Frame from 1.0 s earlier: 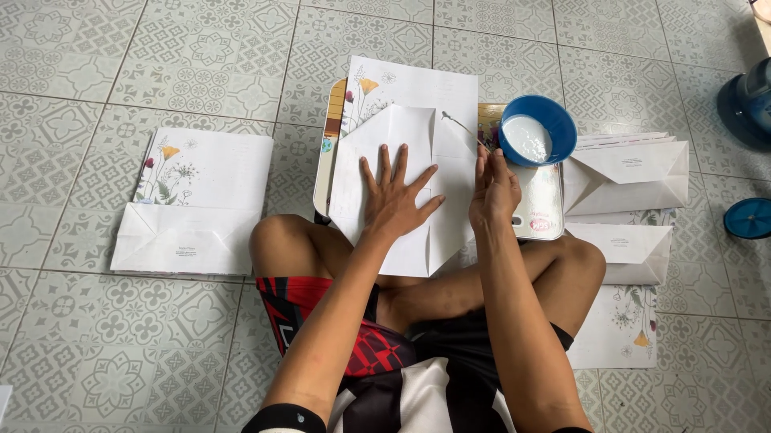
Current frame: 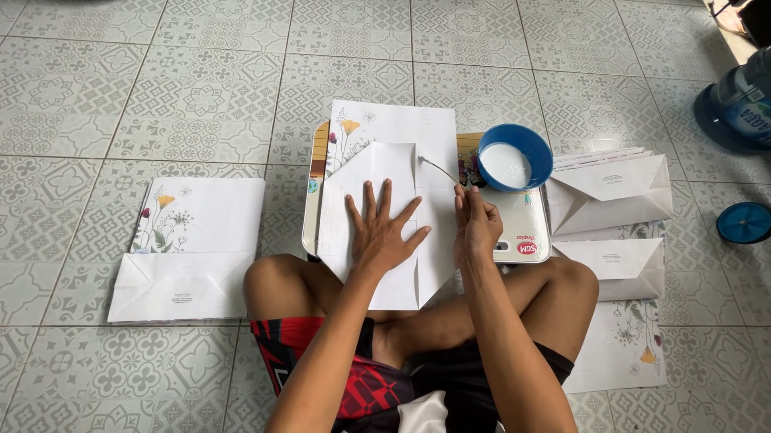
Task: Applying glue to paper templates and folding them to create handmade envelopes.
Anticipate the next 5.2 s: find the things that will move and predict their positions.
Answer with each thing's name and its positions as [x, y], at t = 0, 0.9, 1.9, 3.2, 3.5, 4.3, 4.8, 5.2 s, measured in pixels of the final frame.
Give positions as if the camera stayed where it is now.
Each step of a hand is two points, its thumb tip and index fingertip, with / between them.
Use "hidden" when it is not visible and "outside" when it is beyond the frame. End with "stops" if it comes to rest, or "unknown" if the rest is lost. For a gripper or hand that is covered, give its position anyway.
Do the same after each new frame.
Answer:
thin glue brush: [445, 173] [467, 198] [364, 173] [372, 177] [354, 192] [427, 162] [427, 162] [427, 120]
right hand: [474, 188]/[475, 200] [498, 212]/[501, 222] [388, 171]/[398, 184] [381, 180]/[391, 189] [363, 193]/[375, 201] [456, 184]/[456, 198] [462, 185]/[461, 200] [470, 134]/[473, 148]

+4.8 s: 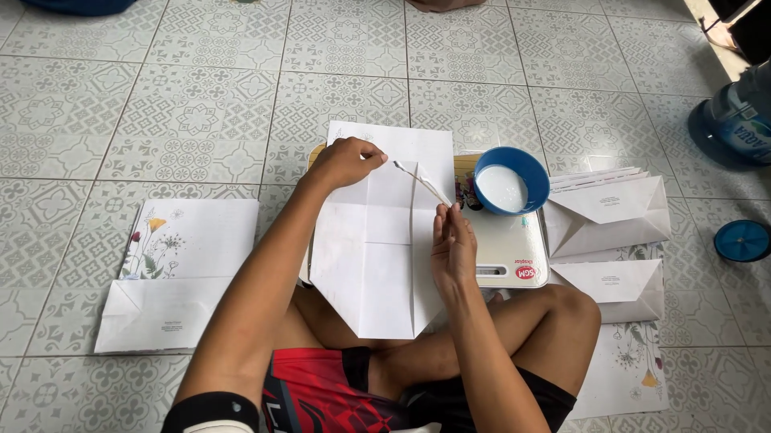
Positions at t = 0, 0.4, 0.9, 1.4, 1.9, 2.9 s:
thin glue brush: [422, 182] [422, 140] [393, 154] [384, 163] [380, 168] [365, 169]
left hand: [377, 162]/[379, 160] [371, 220]/[376, 220] [374, 255]/[376, 249] [407, 242]/[407, 224] [358, 221]/[357, 200] [392, 247]/[392, 217]
right hand: [458, 205]/[457, 221] [466, 155]/[469, 169] [428, 169]/[431, 180] [421, 175]/[423, 187] [418, 179]/[421, 190] [405, 184]/[405, 192]

